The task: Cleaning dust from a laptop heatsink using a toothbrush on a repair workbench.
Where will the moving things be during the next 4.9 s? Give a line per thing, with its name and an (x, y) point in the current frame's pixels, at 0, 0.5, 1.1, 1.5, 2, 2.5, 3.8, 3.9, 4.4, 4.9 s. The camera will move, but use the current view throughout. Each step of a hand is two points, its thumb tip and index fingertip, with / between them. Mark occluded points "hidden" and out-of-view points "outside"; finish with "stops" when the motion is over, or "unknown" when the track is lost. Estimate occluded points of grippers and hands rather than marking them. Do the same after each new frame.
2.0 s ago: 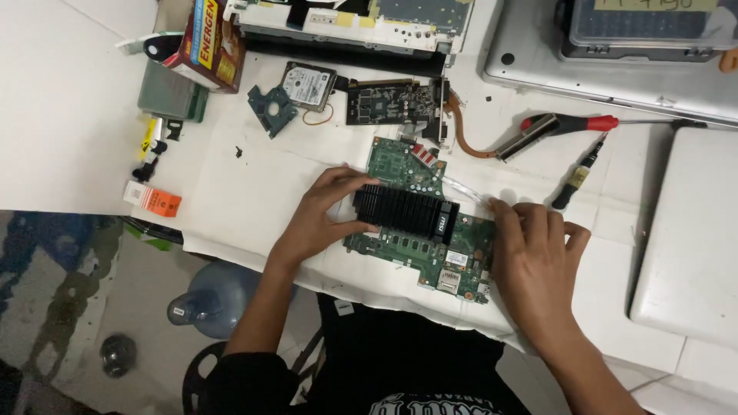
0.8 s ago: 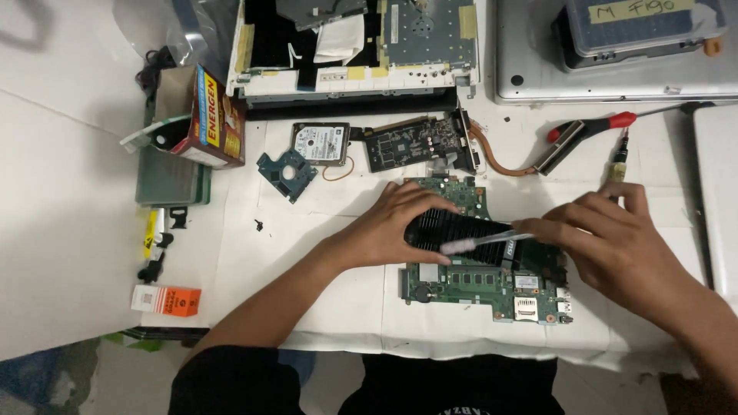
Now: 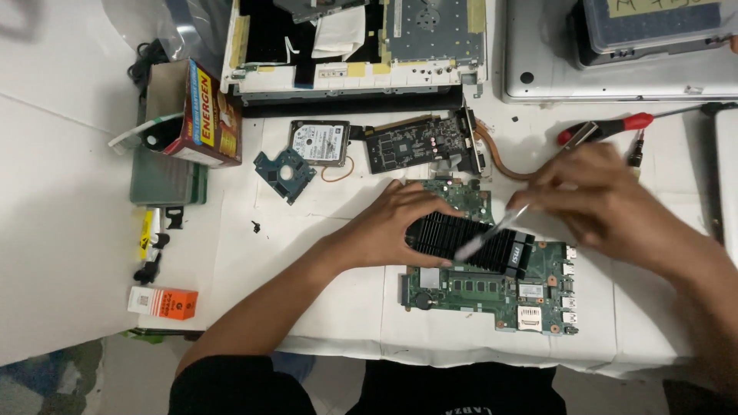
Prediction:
clear toothbrush with red and white bristles: (512, 216) (534, 200) (529, 233) (551, 200) (511, 228) (521, 195) (510, 196) (495, 229) (517, 222) (549, 195)
right hand: (551, 204)/(515, 200) (568, 202)/(546, 186) (566, 230)/(530, 216) (594, 198)/(563, 178) (538, 222)/(511, 208) (556, 185)/(536, 181) (546, 195)/(523, 179) (526, 226)/(493, 215) (554, 215)/(522, 206) (579, 186)/(554, 177)

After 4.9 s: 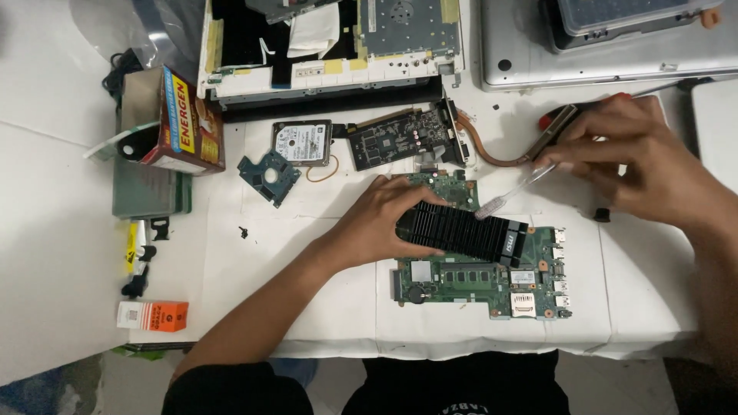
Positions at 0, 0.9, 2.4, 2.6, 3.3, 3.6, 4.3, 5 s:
black finned MSI heatsink: (461, 232) (458, 229) (478, 222) (465, 243) (484, 221) (478, 218) stops
clear toothbrush with red and white bristles: (534, 178) (531, 209) (542, 235) (549, 239) (547, 256) (511, 260) (556, 232) (501, 270)
left hand: (437, 259)/(443, 208) (437, 257)/(439, 206) (450, 270)/(458, 208) (459, 277)/(471, 205) (464, 253)/(493, 201) (466, 249)/(485, 192) (463, 251)/(475, 189) (454, 255)/(476, 190)
right hand: (563, 167)/(538, 160) (553, 213)/(531, 193) (531, 219)/(549, 236) (518, 237)/(529, 241) (569, 281)/(561, 259) (534, 285)/(521, 253) (577, 255)/(566, 224) (534, 294)/(507, 262)

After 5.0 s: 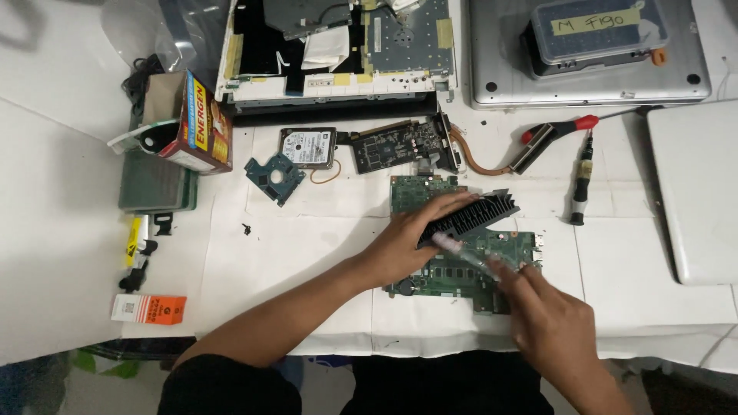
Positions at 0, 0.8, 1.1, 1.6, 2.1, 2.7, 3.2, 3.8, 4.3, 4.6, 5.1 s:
black finned MSI heatsink: (467, 219) (434, 185) (444, 186) (442, 188) (424, 174) (438, 196) (453, 207) (471, 208) (436, 206) stops
clear toothbrush with red and white bristles: (489, 269) (513, 170) (509, 166) (515, 165) (498, 199) (493, 194) (483, 225) (504, 202) (507, 183) (509, 195) (506, 177)
left hand: (446, 252)/(467, 191) (426, 200)/(440, 161) (437, 218)/(444, 171) (410, 172)/(431, 170) (393, 162)/(407, 156) (414, 180)/(428, 174) (425, 198)/(420, 189) (462, 240)/(468, 220) (447, 230)/(451, 180) stops
right hand: (519, 292)/(495, 259) (529, 168)/(520, 158) (548, 164)/(514, 158) (568, 166)/(524, 156) (547, 192)/(504, 192) (522, 193)/(500, 187) (474, 285)/(480, 202) (471, 251)/(515, 199) (530, 190)/(513, 179) (524, 194)/(513, 193) (524, 179)/(512, 169)

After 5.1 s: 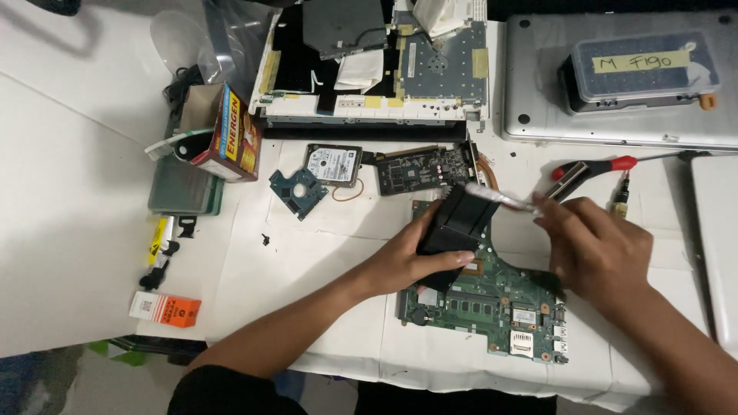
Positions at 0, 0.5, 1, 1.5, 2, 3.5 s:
black finned MSI heatsink: (454, 235) (449, 233) (460, 235) (443, 233) (432, 220) (446, 235)
clear toothbrush with red and white bristles: (529, 207) (534, 209) (544, 213) (526, 214) (512, 218) (516, 219)
left hand: (465, 259)/(469, 208) (460, 256)/(460, 204) (455, 258)/(474, 202) (433, 206)/(465, 201) (414, 191)/(444, 178) (445, 210)/(438, 191)
right hand: (548, 211)/(537, 200) (552, 220)/(542, 204) (558, 217)/(551, 203) (544, 236)/(534, 204) (541, 234)/(519, 212) (542, 238)/(519, 219)

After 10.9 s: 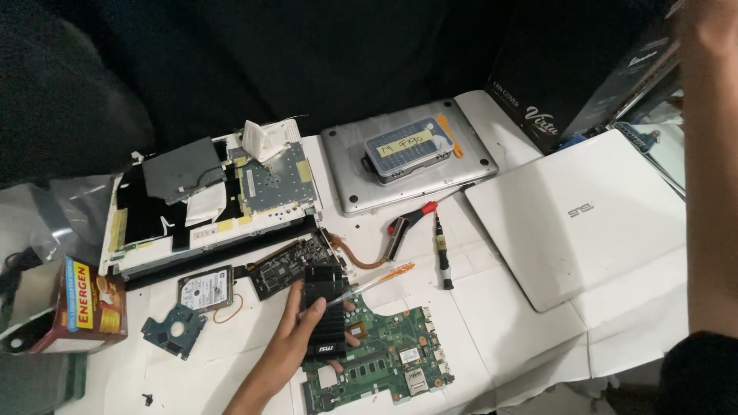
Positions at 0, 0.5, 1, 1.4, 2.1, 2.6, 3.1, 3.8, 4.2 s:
black finned MSI heatsink: (324, 311) (325, 310) (323, 312) (317, 313) (314, 313) (319, 291) (315, 294) (331, 300) (341, 303)
clear toothbrush with red and white bristles: (363, 287) (363, 286) (364, 288) (359, 292) (374, 279) (379, 259) (388, 280) (380, 284) (370, 298)
left hand: (322, 302)/(325, 275) (320, 300)/(307, 275) (323, 303)/(305, 275) (320, 313)/(318, 273) (279, 302)/(329, 280) (287, 278)/(338, 272) (279, 286)/(338, 273) (297, 290)/(348, 277) (310, 292)/(353, 282)

